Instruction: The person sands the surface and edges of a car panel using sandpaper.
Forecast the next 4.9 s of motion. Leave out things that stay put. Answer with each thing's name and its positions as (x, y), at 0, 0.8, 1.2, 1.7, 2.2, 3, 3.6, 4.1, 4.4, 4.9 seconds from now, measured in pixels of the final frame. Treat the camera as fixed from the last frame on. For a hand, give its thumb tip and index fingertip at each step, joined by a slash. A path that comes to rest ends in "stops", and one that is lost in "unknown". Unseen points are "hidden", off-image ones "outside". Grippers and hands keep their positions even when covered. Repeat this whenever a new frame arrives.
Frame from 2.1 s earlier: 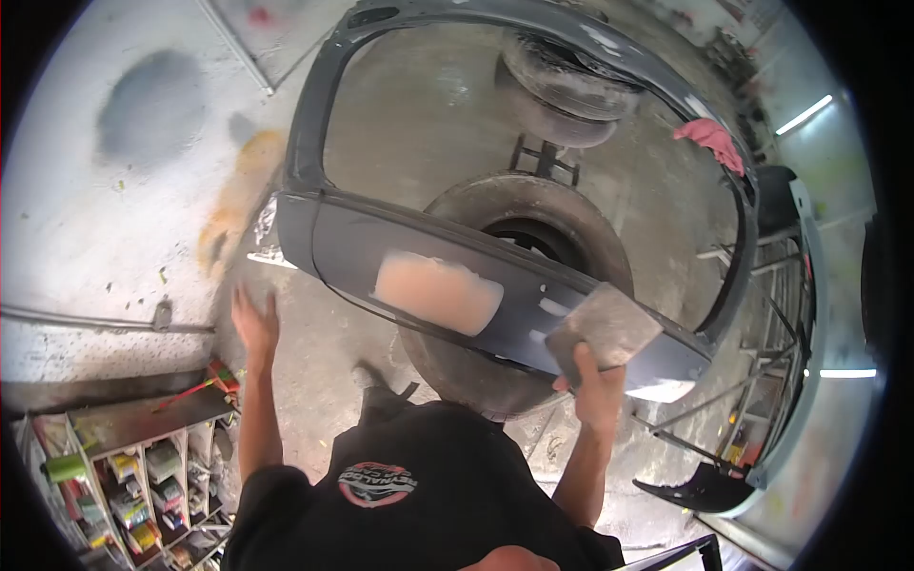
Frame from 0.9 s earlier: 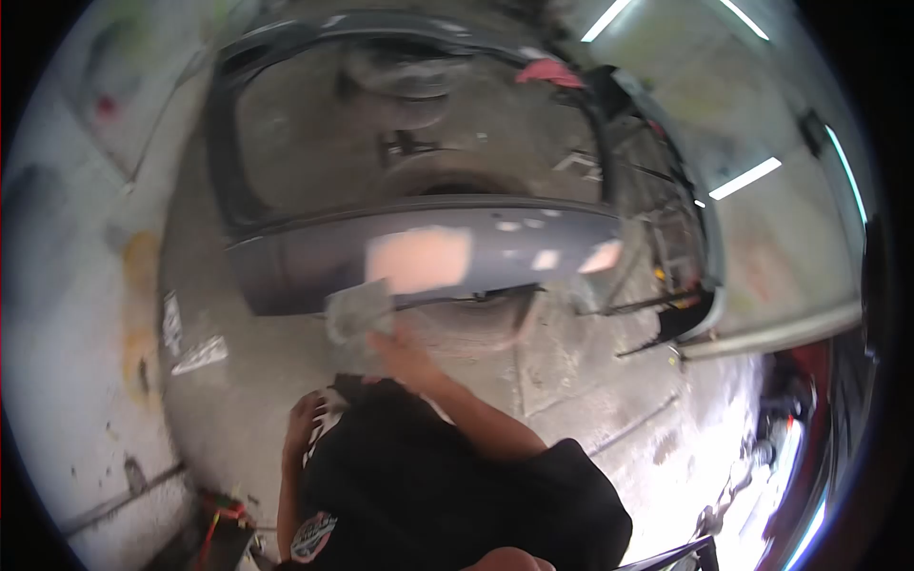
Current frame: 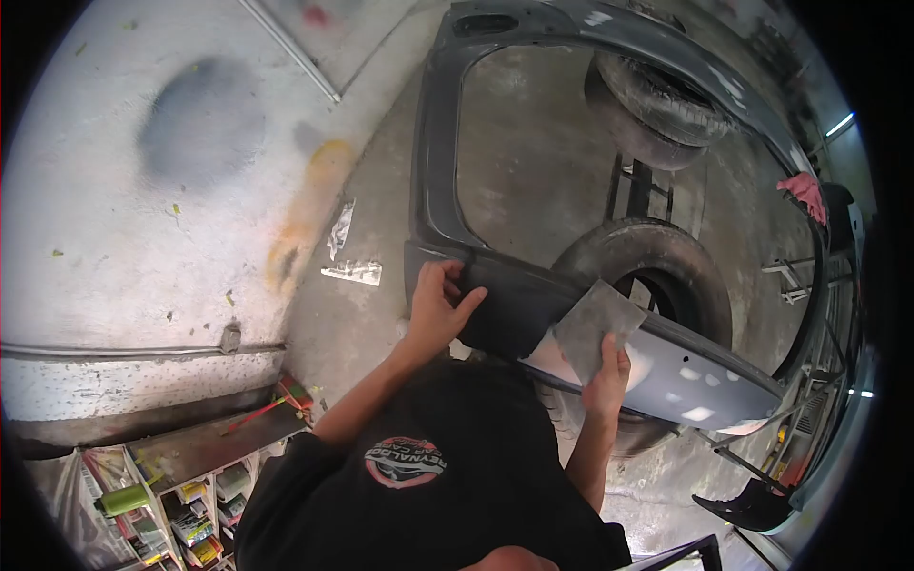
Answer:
flat grey metal scraper blade: (598, 327) (604, 325) (598, 328) (599, 323) (590, 320) (522, 327) (512, 221) (497, 220) (498, 223) (485, 213)
thin black rubber strip: (463, 281) (463, 327) (368, 315) (323, 234) (364, 247) (374, 234) (381, 225) hidden hidden hidden
left hand: (478, 291)/(459, 266) (470, 352)/(478, 353) (363, 303)/(371, 311) (319, 222)/(317, 233) (426, 267)/(417, 248) (455, 255)/(442, 252) (449, 256)/(438, 250) (445, 256)/(435, 250) (441, 254)/(433, 249) (429, 248)/(423, 252)
right hand: (607, 337)/(598, 326) (618, 335)/(601, 324) (614, 335)/(597, 321) (603, 331)/(594, 318) (584, 330)/(586, 319) (501, 348)/(520, 348) (497, 237)/(501, 252) (489, 239)/(496, 255) (487, 240)/(495, 254) (479, 232)/(487, 246)

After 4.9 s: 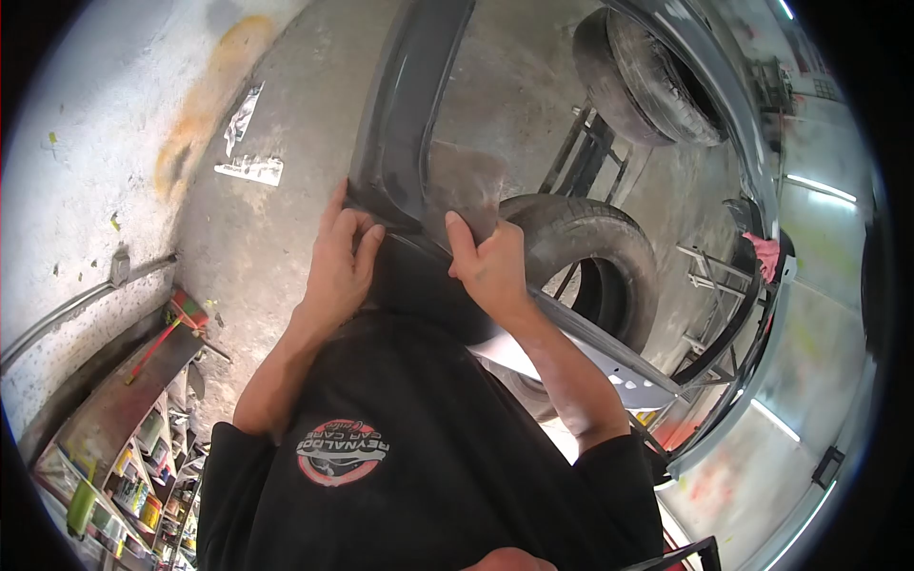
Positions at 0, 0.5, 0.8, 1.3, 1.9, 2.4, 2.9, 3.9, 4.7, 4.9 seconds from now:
flat grey metal scraper blade: (464, 193) (462, 197) (458, 192) (472, 182) (448, 188) (439, 176) (474, 193) (446, 189) (424, 169) (414, 160)
left hand: (376, 227)/(367, 229) (368, 226)/(362, 231) (360, 222)/(356, 227) (351, 221)/(350, 229) (341, 215)/(345, 223) (337, 211)/(344, 210) (394, 231)/(382, 222) (374, 220)/(368, 216) (364, 213)/(359, 215) (364, 215)/(359, 216)
right hand: (451, 220)/(456, 237) (448, 222)/(454, 243) (444, 217)/(451, 236) (452, 209)/(455, 229) (431, 214)/(438, 233) (429, 204)/(437, 221) (454, 223)/(457, 245) (428, 214)/(426, 231) (417, 195)/(421, 210) (408, 185)/(414, 202)

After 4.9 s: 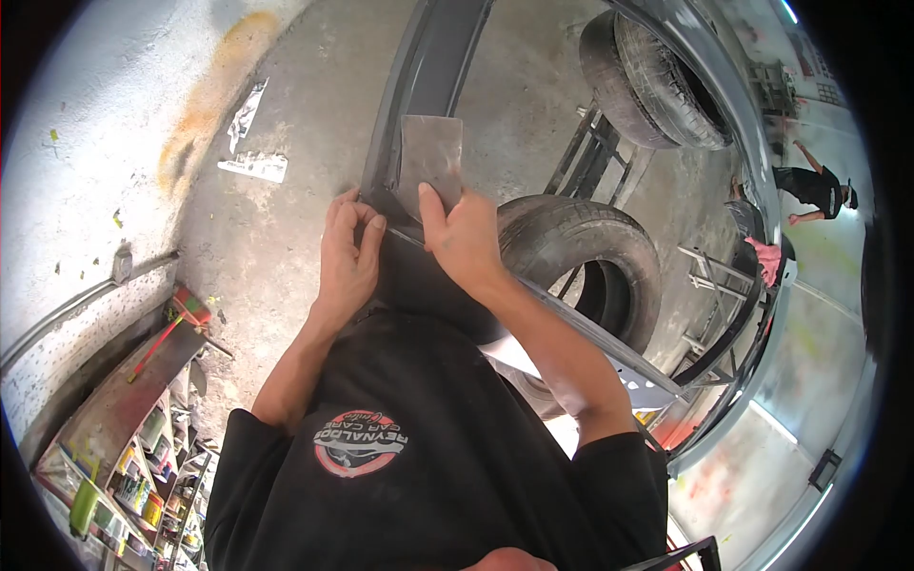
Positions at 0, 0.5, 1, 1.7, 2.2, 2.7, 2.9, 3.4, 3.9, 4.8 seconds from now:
flat grey metal scraper blade: (430, 164) (470, 192) (454, 189) (468, 188) (452, 186) (445, 183) (472, 193) (444, 183) (488, 191) (446, 186)
left hand: (378, 218)/(373, 219) (376, 218)/(371, 220) (367, 214)/(368, 216) (355, 215)/(359, 216) (354, 209)/(362, 214) (340, 208)/(353, 207) (338, 210)/(350, 214) (339, 210)/(355, 207) (358, 209)/(363, 212) (389, 215)/(377, 211)
right hand: (424, 189)/(429, 206) (449, 219)/(449, 237) (438, 217)/(438, 232) (447, 216)/(449, 236) (435, 211)/(440, 229) (423, 210)/(423, 237) (449, 215)/(448, 244) (427, 209)/(428, 237) (466, 215)/(463, 237) (430, 213)/(429, 238)

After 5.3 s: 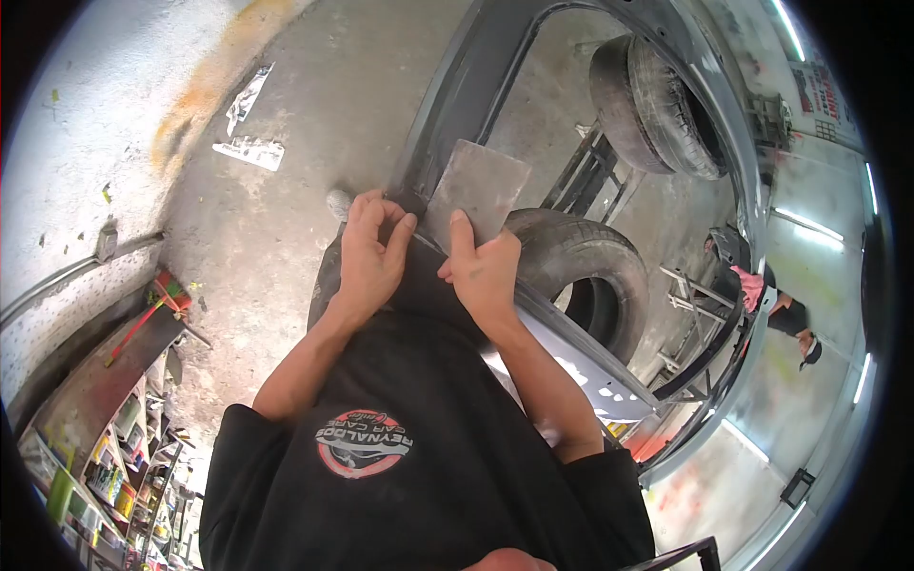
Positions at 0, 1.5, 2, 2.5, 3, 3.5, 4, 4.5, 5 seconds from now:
flat grey metal scraper blade: (476, 193) (535, 376) (486, 400) (363, 402) (405, 363) (512, 417) (478, 348) (447, 342) (500, 250)
left hand: (410, 220)/(399, 216) (453, 325)/(484, 287) (341, 280)/(346, 220) (268, 300)/(278, 299) (436, 294)/(465, 245) (484, 386)/(526, 363) (418, 279)/(451, 249) (413, 229)/(408, 208) (409, 215)/(403, 204)
right hand: (455, 214)/(449, 235) (520, 399)/(530, 375) (474, 414)/(477, 396) (353, 431)/(360, 415) (396, 394)/(404, 381) (491, 431)/(497, 405) (466, 371)/(474, 342) (430, 370)/(433, 335) (475, 262)/(464, 260)

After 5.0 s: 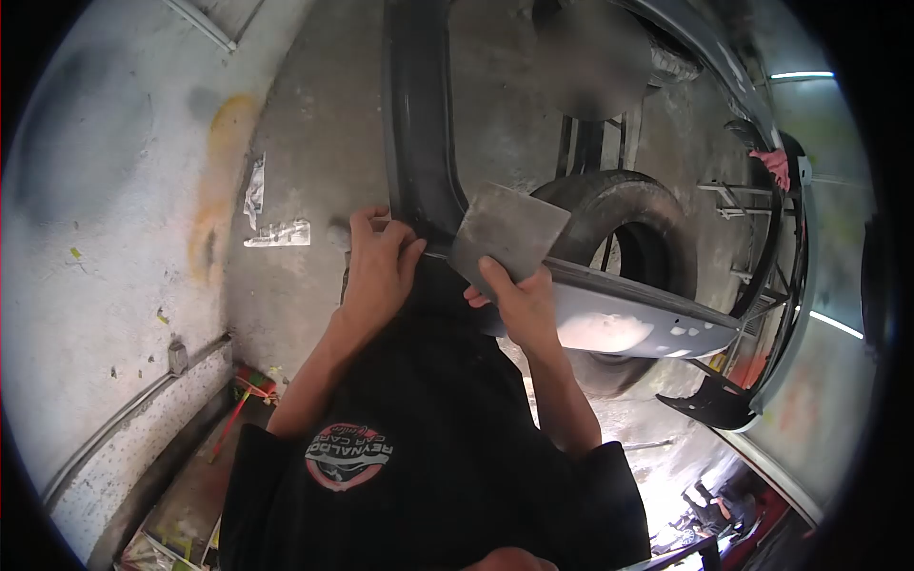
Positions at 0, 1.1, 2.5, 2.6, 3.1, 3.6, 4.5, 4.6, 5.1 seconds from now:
flat grey metal scraper blade: (507, 237) (470, 210) (465, 206) (456, 195) (474, 209) (471, 210) (474, 209) (467, 210) (451, 200)
left hand: (417, 239)/(408, 232) (409, 239)/(401, 236) (392, 231)/(389, 239) (392, 233)/(390, 242) (424, 242)/(407, 237) (406, 236)/(392, 239) (394, 230)/(385, 237) stops
right hand: (487, 256)/(480, 259) (455, 232)/(455, 248) (448, 229)/(452, 243) (447, 216)/(454, 231) (462, 232)/(466, 258) (450, 235)/(453, 259) (451, 232)/(452, 261) (447, 234)/(451, 260) (440, 220)/(448, 234)

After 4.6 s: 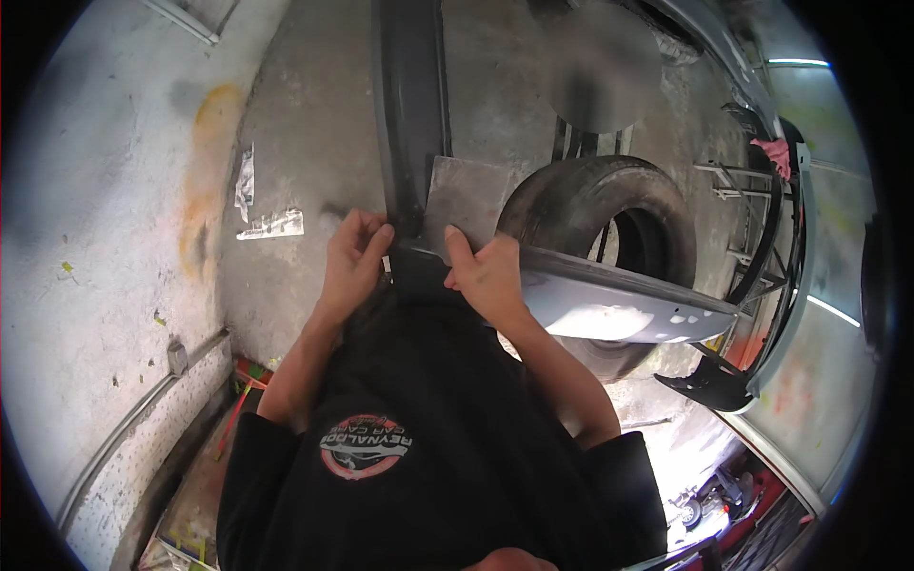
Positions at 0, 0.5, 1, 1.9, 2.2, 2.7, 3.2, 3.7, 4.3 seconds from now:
flat grey metal scraper blade: (466, 206) (448, 196) (446, 191) (447, 182) (447, 198) (435, 182) (454, 205) (445, 193) (455, 201)
left hand: (389, 227)/(381, 233) (382, 230)/(378, 236) (427, 236)/(409, 234) (399, 233)/(393, 241) (398, 233)/(392, 241) (393, 232)/(390, 244) (390, 231)/(387, 243) (389, 232)/(389, 244) (386, 226)/(385, 236)
right hand: (446, 232)/(450, 257) (438, 218)/(447, 231) (441, 220)/(453, 242) (440, 213)/(456, 245) (437, 221)/(440, 245) (435, 206)/(449, 237) (437, 229)/(439, 251) (434, 219)/(442, 234) (435, 228)/(439, 244)

